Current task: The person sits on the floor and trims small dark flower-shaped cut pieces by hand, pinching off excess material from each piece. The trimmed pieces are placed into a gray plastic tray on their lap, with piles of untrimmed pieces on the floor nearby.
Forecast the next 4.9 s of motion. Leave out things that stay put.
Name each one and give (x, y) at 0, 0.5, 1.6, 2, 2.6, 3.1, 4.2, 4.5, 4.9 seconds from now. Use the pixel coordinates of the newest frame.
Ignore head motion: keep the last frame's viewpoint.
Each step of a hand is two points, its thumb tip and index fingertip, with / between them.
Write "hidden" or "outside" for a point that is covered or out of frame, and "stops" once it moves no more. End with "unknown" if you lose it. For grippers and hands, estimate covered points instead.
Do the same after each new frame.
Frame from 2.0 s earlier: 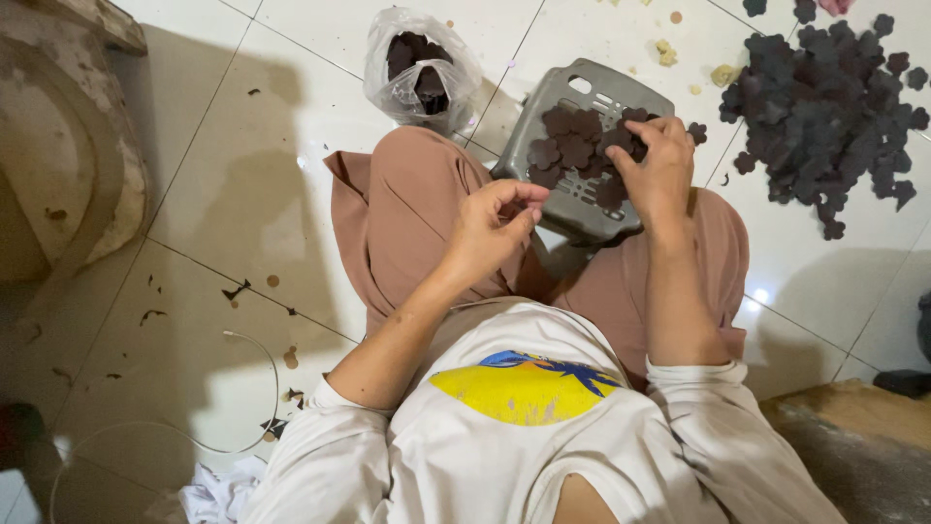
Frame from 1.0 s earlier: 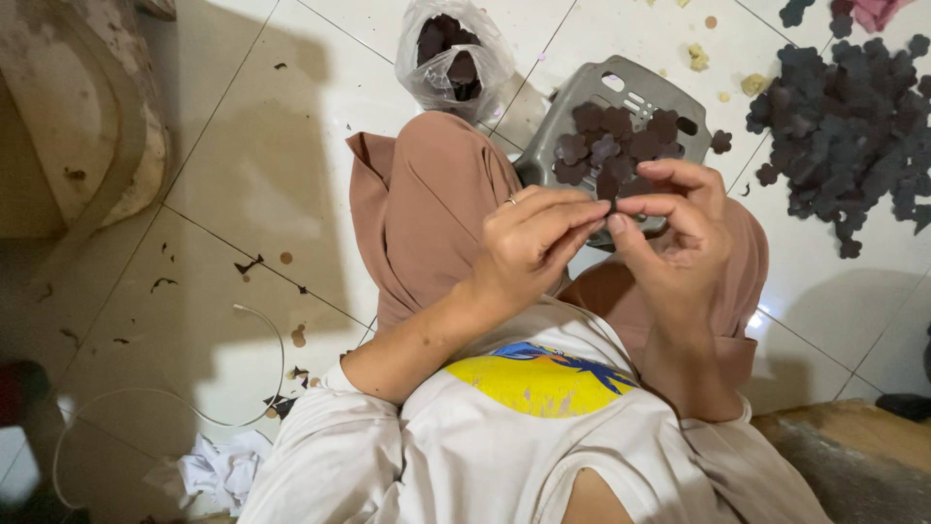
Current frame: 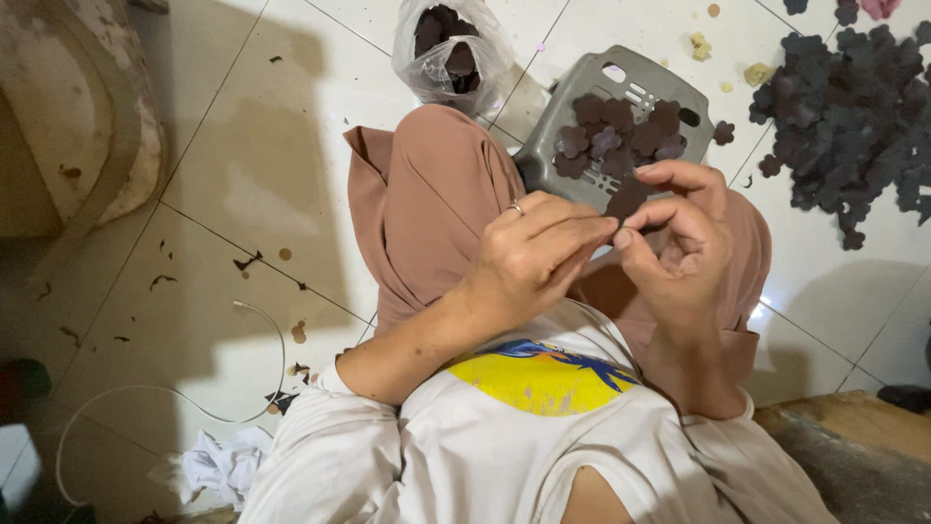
dark flower-shaped cutout: (624, 207) (623, 210) (627, 201) (608, 206) (612, 208) (611, 215) (582, 178) (563, 155) (593, 186)
left hand: (592, 242)/(611, 220) (602, 244)/(606, 224) (588, 230)/(585, 226) (596, 236)/(588, 227) (597, 235)/(591, 228) (596, 237)/(593, 235) (565, 184)/(565, 183) (562, 173)/(556, 160) (571, 199)/(573, 196)
right hand: (617, 233)/(628, 226) (614, 236)/(624, 229) (613, 243)/(622, 228) (612, 242)/(623, 235) (613, 244)/(627, 235) (613, 244)/(623, 237) (589, 193)/(593, 186) (565, 171)/(568, 170) (589, 209)/(599, 207)

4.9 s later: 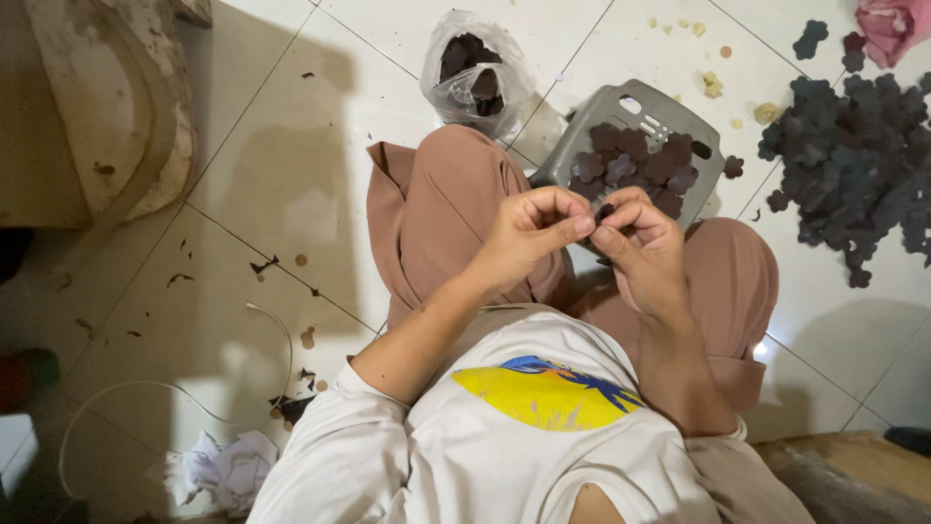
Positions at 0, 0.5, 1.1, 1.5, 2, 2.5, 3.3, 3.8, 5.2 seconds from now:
dark flower-shaped cutout: (604, 213) (602, 203) (593, 210) (590, 209) (586, 227) hidden hidden hidden hidden
left hand: (582, 224)/(584, 222) (584, 223)/(586, 203) (570, 203)/(578, 203) (558, 197)/(565, 198) (567, 226)/(572, 213) (553, 227)/(560, 200) (599, 232)/(599, 202) (591, 231)/(601, 204) (590, 247)/(586, 236)
right hand: (599, 235)/(608, 234) (610, 213)/(618, 205) (618, 212)/(610, 215) (620, 204)/(612, 205) (591, 224)/(604, 212) (710, 186)/(732, 162) (633, 212)/(645, 194) (601, 226)/(616, 221) (607, 241)/(619, 239)

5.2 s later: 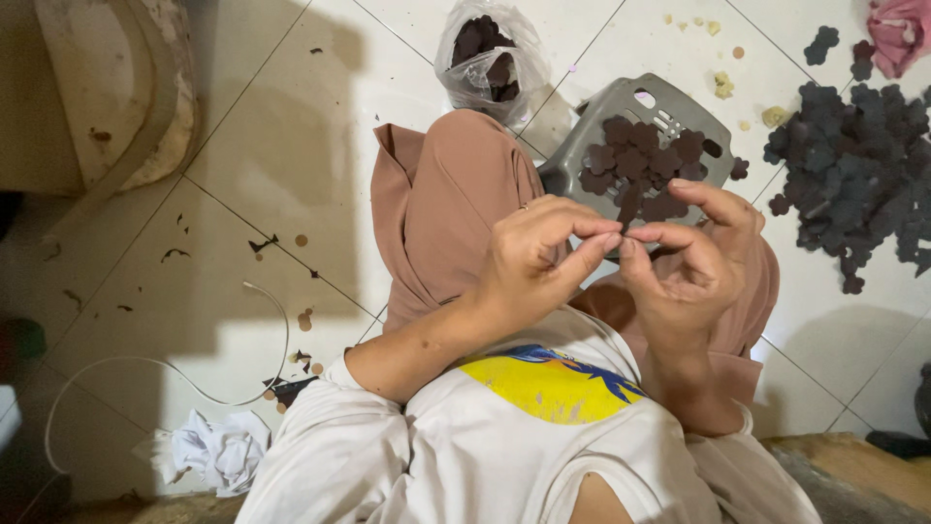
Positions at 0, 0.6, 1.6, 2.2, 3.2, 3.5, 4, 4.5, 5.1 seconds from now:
dark flower-shaped cutout: (628, 208) (634, 223) (615, 234) (628, 208) hidden hidden hidden hidden hidden
dark flower-shaped cutout: hidden hidden hidden hidden hidden (691, 170) (649, 176) (665, 185) (653, 199)
left hand: (609, 241)/(607, 229) (610, 246)/(606, 235) (595, 228)/(602, 232) (564, 188)/(574, 194) (572, 223)/(584, 195) (571, 221)/(581, 200) (622, 194)/(625, 166) (631, 206)/(657, 184) (640, 216)/(641, 204)
right hand: (623, 236)/(637, 234) (623, 247)/(636, 245) (643, 232)/(617, 234) (650, 206)/(616, 201) (683, 172)/(710, 150) (676, 166)/(695, 154) (669, 176)/(677, 163) (648, 207)/(659, 201) (650, 216)/(656, 214)

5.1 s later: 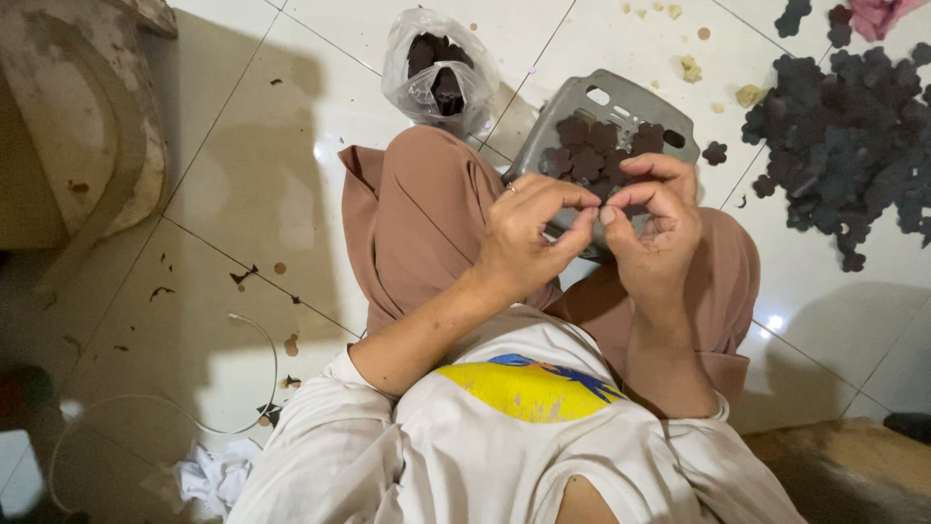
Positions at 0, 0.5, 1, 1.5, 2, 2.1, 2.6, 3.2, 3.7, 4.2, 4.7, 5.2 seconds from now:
dark flower-shaped cutout: (602, 195) (596, 199) (590, 215) (573, 201) (587, 200) (666, 178) hidden hidden hidden hidden hidden hidden
dark flower-shaped cutout: hidden hidden hidden hidden hidden hidden (656, 164) (590, 194) (585, 190) (583, 197) (584, 196) (572, 200)
left hand: (588, 213)/(585, 202) (580, 215)/(573, 203) (579, 212)/(581, 219) (558, 199)/(562, 203) (562, 210)/(562, 206) (555, 205)/(560, 194) (552, 207)/(559, 195) (573, 206)/(574, 190) (569, 211)/(573, 190) (568, 212)/(568, 198) (571, 215)/(563, 199) (560, 204)/(567, 207)
right hand: (605, 211)/(611, 209) (593, 216)/(605, 211) (606, 224)/(605, 222) (593, 192)/(603, 191) (599, 211)/(612, 196) (676, 179)/(678, 170) (649, 176)/(666, 156) (596, 203)/(611, 190) (587, 203)/(597, 193) (583, 213)/(591, 208) (579, 214)/(588, 209) (583, 218)/(587, 214)

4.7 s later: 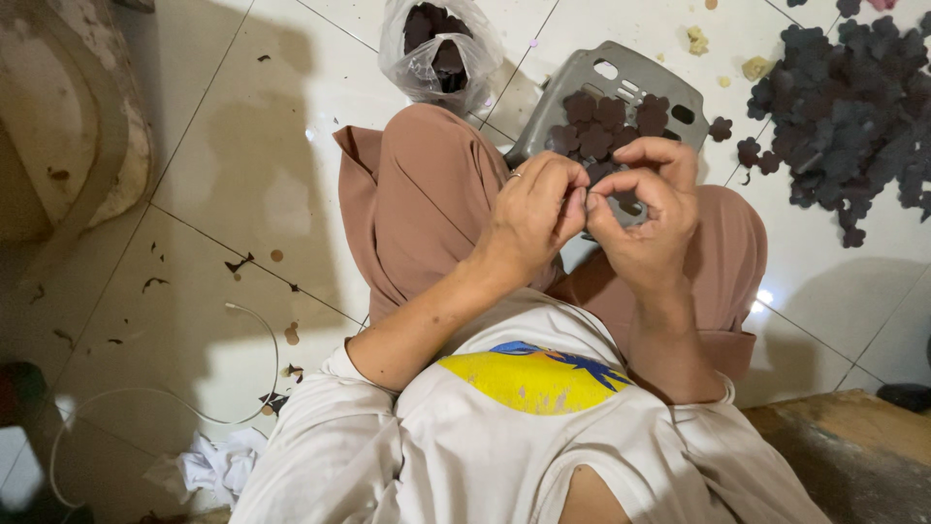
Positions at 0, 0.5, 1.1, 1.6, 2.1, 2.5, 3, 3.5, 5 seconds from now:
dark flower-shaped cutout: (598, 176) (584, 180) (581, 179) (582, 171) (669, 127) (622, 154) hidden hidden hidden
dark flower-shaped cutout: hidden hidden hidden hidden hidden hidden (653, 112) (601, 148) (598, 184)
left hand: (584, 196)/(577, 179) (572, 185)/(579, 188) (566, 178)/(571, 181) (563, 176)/(565, 166) (500, 141)/(504, 133) (555, 181)/(563, 163) (547, 183)/(557, 157) (573, 191)/(569, 158) (570, 217)/(588, 191)
right hand: (592, 195)/(602, 189) (596, 199)/(600, 194) (602, 177)/(601, 171) (599, 163)/(597, 159) (685, 126)/(666, 129) (641, 155)/(649, 144) (643, 124)/(664, 97) (617, 156)/(631, 139) (594, 209)/(602, 199)

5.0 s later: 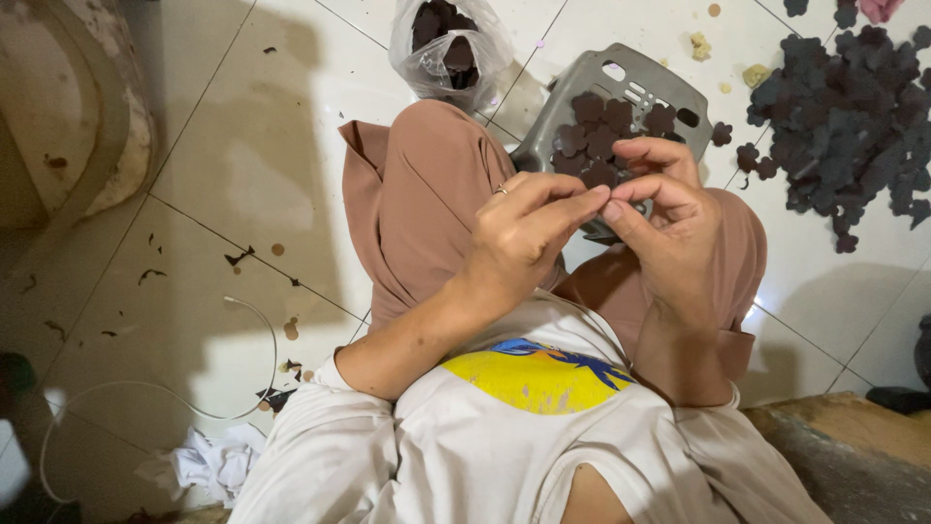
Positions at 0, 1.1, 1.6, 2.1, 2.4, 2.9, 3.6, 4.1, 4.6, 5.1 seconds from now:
dark flower-shaped cutout: (610, 183) (611, 199) (615, 201) (600, 197) (608, 206) (607, 203) (604, 182) (592, 165) (591, 150) (598, 140)
left hand: (581, 216)/(601, 190) (590, 219)/(581, 205) (594, 226)/(589, 213) (598, 228)/(587, 218) (593, 233)/(587, 218) (591, 225)/(588, 217) (591, 209)/(583, 197) (585, 175)/(585, 179) (585, 150)/(585, 156) (597, 151)/(587, 143)
right hand: (604, 208)/(612, 199) (605, 213)/(616, 210) (608, 220)/(623, 215) (608, 224)/(613, 218) (609, 229)/(618, 222) (627, 224)/(627, 219) (601, 208)/(610, 200) (605, 176)/(605, 182) (599, 156)/(597, 147) (600, 153)/(605, 153)

